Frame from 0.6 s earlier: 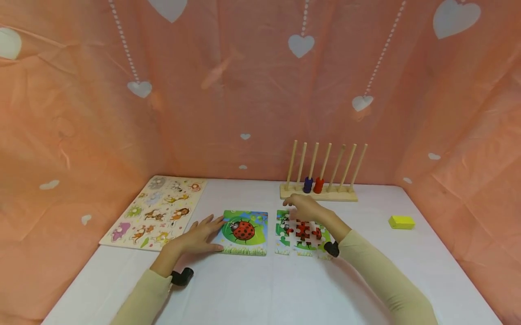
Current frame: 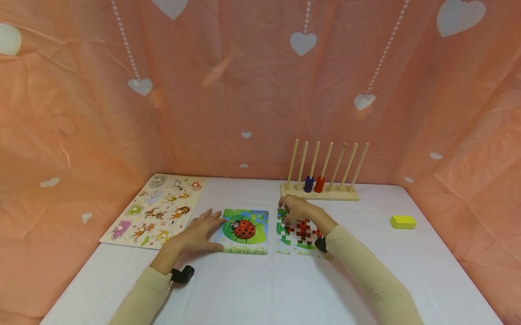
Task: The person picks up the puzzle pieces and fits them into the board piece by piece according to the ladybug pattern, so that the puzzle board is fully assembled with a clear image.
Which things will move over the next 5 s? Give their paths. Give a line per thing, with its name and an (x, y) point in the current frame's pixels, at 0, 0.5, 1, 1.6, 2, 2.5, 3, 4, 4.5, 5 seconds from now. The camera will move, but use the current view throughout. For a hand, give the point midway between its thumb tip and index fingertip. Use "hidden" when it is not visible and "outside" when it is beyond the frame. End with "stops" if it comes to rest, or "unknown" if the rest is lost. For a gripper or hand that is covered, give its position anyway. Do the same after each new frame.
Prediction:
green corner puzzle piece: (282, 213) (283, 212) (282, 210) (278, 208) (251, 211) (240, 215) (231, 215) stops
right hand: (278, 215) (277, 215) (276, 214) (275, 203) (250, 205) (238, 215) (232, 221) (234, 237) (231, 235) (230, 233)

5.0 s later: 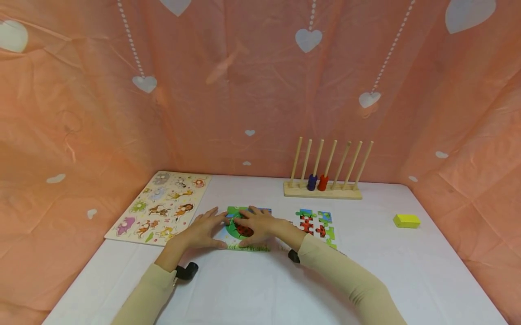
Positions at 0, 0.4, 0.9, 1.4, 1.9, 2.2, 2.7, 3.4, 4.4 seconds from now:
blue-green edge puzzle piece: (305, 213) (305, 213) (305, 213) (305, 212) (305, 211) (304, 211) (295, 208) (260, 211) (250, 211)
right hand: (234, 231) (269, 211) (303, 213) (303, 212) (304, 213) (303, 210) (294, 206) (255, 208) (245, 212)

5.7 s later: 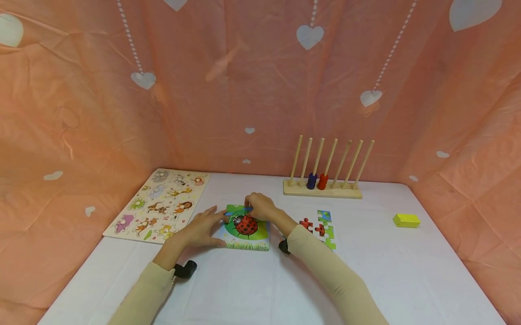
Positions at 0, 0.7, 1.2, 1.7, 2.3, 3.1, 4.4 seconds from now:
right hand: (242, 212) (242, 212) (237, 227) (235, 230) (246, 224) (319, 214) (321, 211)

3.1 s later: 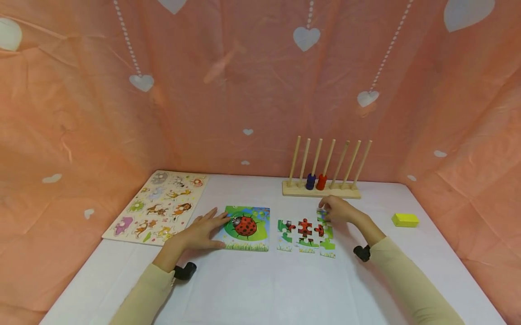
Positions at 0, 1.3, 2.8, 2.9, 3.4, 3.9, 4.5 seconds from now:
blue corner puzzle piece: (323, 216) (325, 211) (261, 212) stops
right hand: (318, 214) (320, 211) (256, 213) stops

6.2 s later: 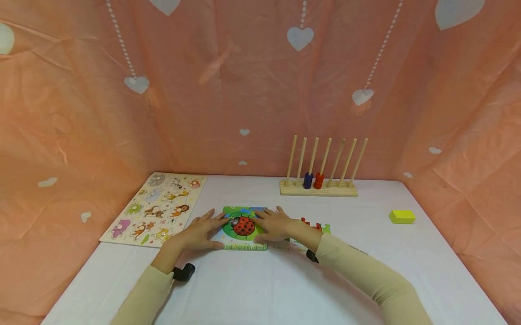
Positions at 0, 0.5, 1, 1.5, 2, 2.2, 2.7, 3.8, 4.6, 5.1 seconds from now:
green puzzle piece with ladybug head: (282, 228) (282, 228) (282, 228) (282, 225) (282, 224) (282, 224) (282, 223) (283, 221) (273, 219) (233, 218)
right hand: (249, 229) (247, 229) (269, 223) (279, 223) (280, 226) (281, 226) (280, 226) (279, 224) (266, 215) (234, 215)

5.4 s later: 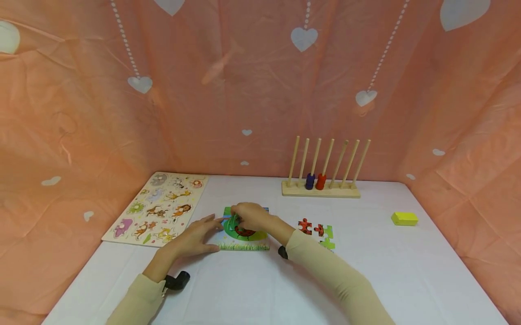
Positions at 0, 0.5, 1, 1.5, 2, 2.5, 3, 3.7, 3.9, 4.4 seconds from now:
right hand: (231, 223) (230, 227) (226, 229) (228, 228) (223, 248) (221, 247) (222, 247) (283, 226) (293, 227) (296, 229)

